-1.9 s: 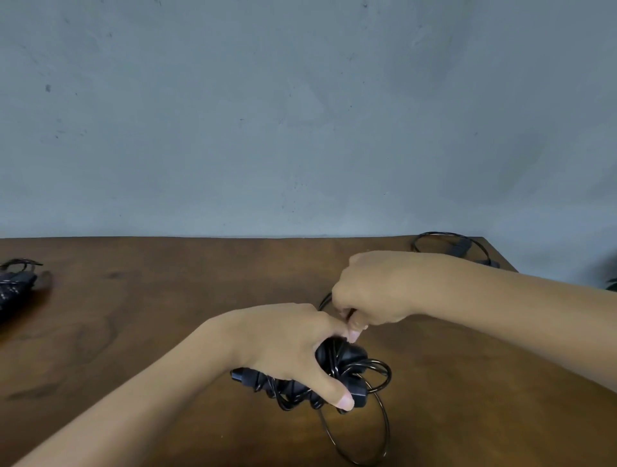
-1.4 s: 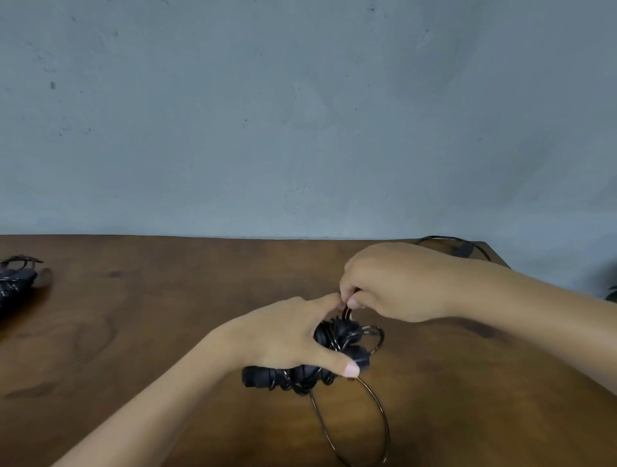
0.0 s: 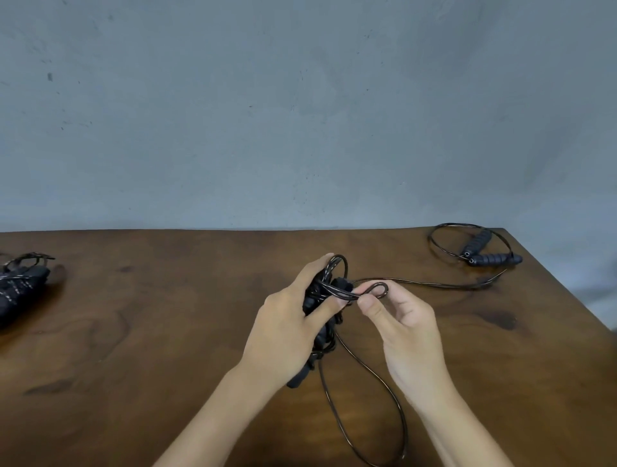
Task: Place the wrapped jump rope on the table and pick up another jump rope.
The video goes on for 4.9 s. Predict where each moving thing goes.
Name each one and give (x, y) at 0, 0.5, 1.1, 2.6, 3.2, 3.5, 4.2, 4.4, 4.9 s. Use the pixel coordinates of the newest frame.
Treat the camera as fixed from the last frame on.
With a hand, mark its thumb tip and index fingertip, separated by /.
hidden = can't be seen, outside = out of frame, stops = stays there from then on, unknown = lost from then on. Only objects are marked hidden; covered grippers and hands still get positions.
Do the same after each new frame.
wrapped black jump rope bundle: (320, 318) (325, 335) (320, 340) (277, 333) (178, 306) (151, 323) (121, 363) (109, 374) (65, 390)
left hand: (340, 295)/(338, 256) (354, 328)/(360, 277) (348, 327)/(360, 284) (286, 318)/(274, 267) (152, 324)/(122, 256) (102, 327)/(92, 265) (67, 375)/(43, 312) (29, 386)/(24, 317) outside
right hand: (357, 298)/(353, 298) (345, 306)/(368, 337) (341, 301)/(372, 298) (285, 291)/(285, 274) (162, 315)/(160, 319) (122, 312)/(134, 304) (75, 363)/(62, 372) (65, 354)/(45, 373) outside/(15, 335)

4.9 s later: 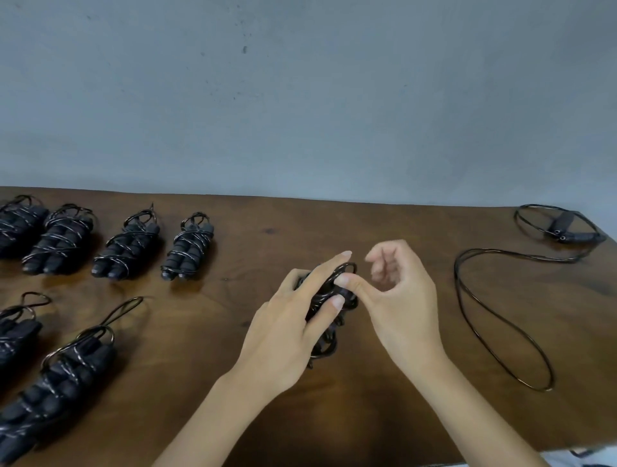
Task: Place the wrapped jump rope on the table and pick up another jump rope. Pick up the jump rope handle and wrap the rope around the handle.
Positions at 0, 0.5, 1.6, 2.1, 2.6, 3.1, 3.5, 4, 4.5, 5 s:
wrapped black jump rope bundle: (324, 316) (327, 320) (227, 353) (205, 358) (160, 359) (160, 359) hidden hidden hidden hidden
black jump rope with foam handles: (568, 232) (568, 232) (568, 232) (568, 232) (568, 232) (568, 232) (568, 232) (570, 233) (585, 231) (596, 231)
left hand: (338, 295)/(349, 253) (333, 306)/(320, 254) (228, 324)/(221, 297) (196, 330)/(171, 314) (249, 287)/(231, 268) (435, 284)/(421, 281) (527, 282)/(513, 277) (504, 257)/(497, 246) (480, 267)/(480, 270) (406, 269)/(411, 270)
right hand: (343, 273)/(361, 262) (337, 278)/(338, 277) (248, 287)/(252, 279) (211, 298)/(202, 297) (300, 287)/(290, 286) (475, 296)/(466, 293) (560, 310)/(551, 306) (586, 306)/(578, 302) (563, 293)/(554, 289) (553, 267)/(559, 250)

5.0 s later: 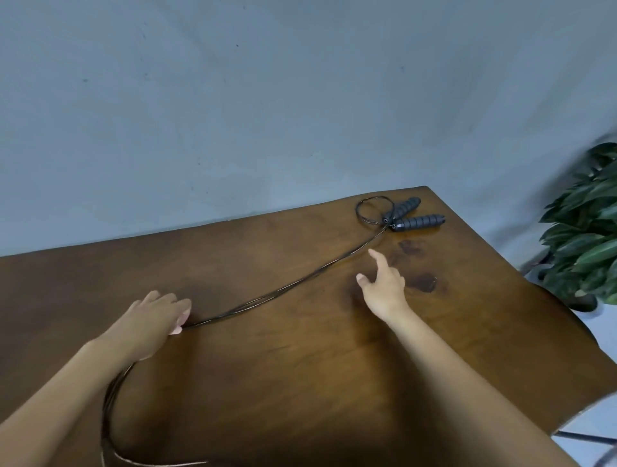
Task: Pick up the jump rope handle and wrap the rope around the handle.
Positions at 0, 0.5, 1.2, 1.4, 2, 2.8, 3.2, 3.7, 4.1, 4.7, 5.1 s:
black jump rope with foam handles: (408, 218) (409, 215) (393, 230) (392, 229) (352, 265) (335, 216) (254, 192) (93, 232) outside outside outside
left hand: (177, 321)/(180, 323) (237, 275)/(226, 278) (325, 277)/(312, 270) (307, 282)/(299, 283) (322, 262)/(297, 276) (321, 217)/(320, 226) (263, 204)/(294, 204) (126, 245)/(172, 232) (38, 331)/(96, 299) outside outside
right hand: (361, 274)/(370, 249) (337, 261)/(331, 268) (246, 350)/(237, 353) (304, 321)/(290, 325) (368, 266)/(389, 264) (353, 232)/(361, 210) (280, 211)/(282, 170) (138, 250)/(144, 200) outside/(45, 233) outside outside

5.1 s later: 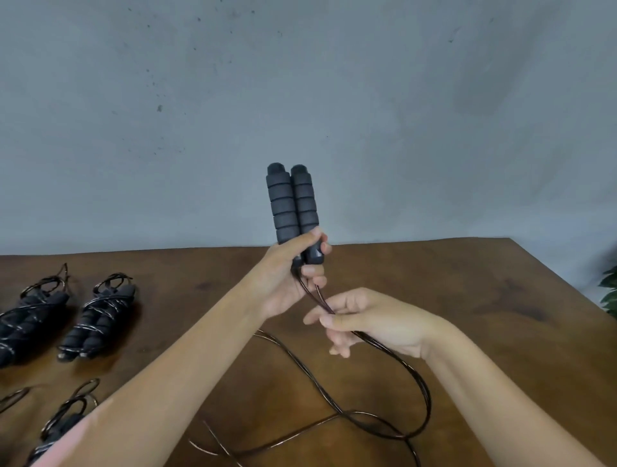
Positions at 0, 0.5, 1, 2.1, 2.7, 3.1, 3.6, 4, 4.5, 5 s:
black jump rope with foam handles: (294, 214) (286, 227) (349, 265) (373, 281) (294, 262) (289, 267) (322, 276) (335, 297) (362, 321) (340, 287)
left hand: (324, 233)/(324, 241) (311, 248)/(310, 262) (348, 264)/(365, 304) (393, 322)/(398, 333) (314, 275)/(320, 285) (301, 267)/(307, 287) (339, 293)/(321, 294) (364, 319)/(320, 306) (366, 338)/(345, 314) (348, 305)/(347, 311)
right hand: (319, 319)/(313, 329) (372, 265)/(378, 281) (347, 238)/(350, 231) (374, 278)/(383, 292) (348, 311)/(331, 306) (354, 308)/(340, 295) (356, 298)/(345, 293) (362, 295)/(342, 293) (372, 264)/(376, 259) (366, 291)/(366, 302)

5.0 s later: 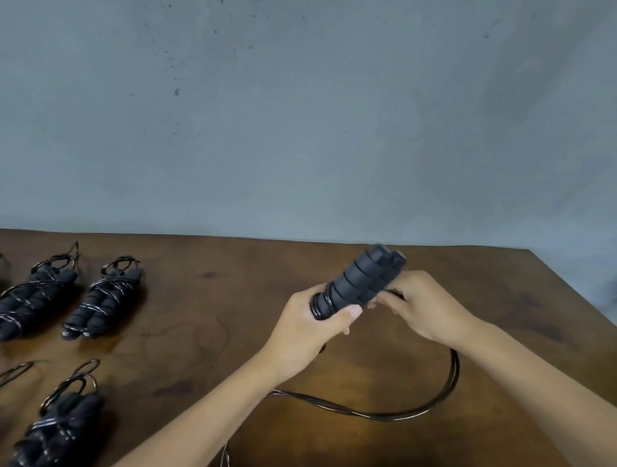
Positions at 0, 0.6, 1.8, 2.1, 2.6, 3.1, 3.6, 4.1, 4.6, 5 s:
black jump rope with foam handles: (347, 289) (300, 262) (342, 281) (354, 301) (338, 250) (318, 243) (339, 260) (372, 276) (362, 282) (346, 257)
left hand: (354, 309)/(353, 315) (309, 268)/(308, 265) (339, 289)/(328, 272) (353, 315)/(351, 290) (348, 265)/(345, 256) (324, 243)/(327, 251) (350, 262)/(341, 267) (372, 295)/(351, 283) (364, 302)/(365, 270) (351, 282)/(347, 266)
right hand: (374, 295)/(374, 307) (376, 297)/(371, 310) (392, 236)/(384, 239) (387, 237)/(381, 237) (380, 257)/(370, 272) (401, 249)/(388, 250) (424, 232)/(414, 236) (414, 234)/(409, 237) (395, 255)/(394, 255) (394, 245)/(389, 263)

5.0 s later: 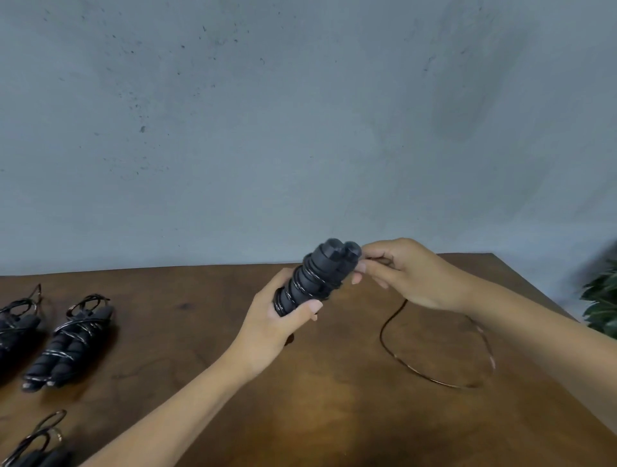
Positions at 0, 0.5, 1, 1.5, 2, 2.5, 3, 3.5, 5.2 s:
black jump rope with foam handles: (314, 278) (280, 272) (317, 280) (326, 293) (323, 302) (320, 289) (327, 294) (326, 298) (321, 317)
left hand: (319, 302)/(316, 286) (285, 276)/(289, 277) (324, 293)/(312, 297) (324, 308)/(315, 275) (322, 323)/(319, 283) (334, 311)/(325, 296) (341, 312)/(339, 301) (338, 315)/(339, 303) (324, 330)/(319, 330)
right hand: (358, 263)/(355, 280) (383, 248)/(371, 244) (385, 235)/(359, 236) (371, 241)/(365, 245) (363, 265)/(347, 267) (357, 278)/(339, 265) (385, 270)/(366, 262) (407, 263)/(387, 266) (420, 266)/(384, 247)

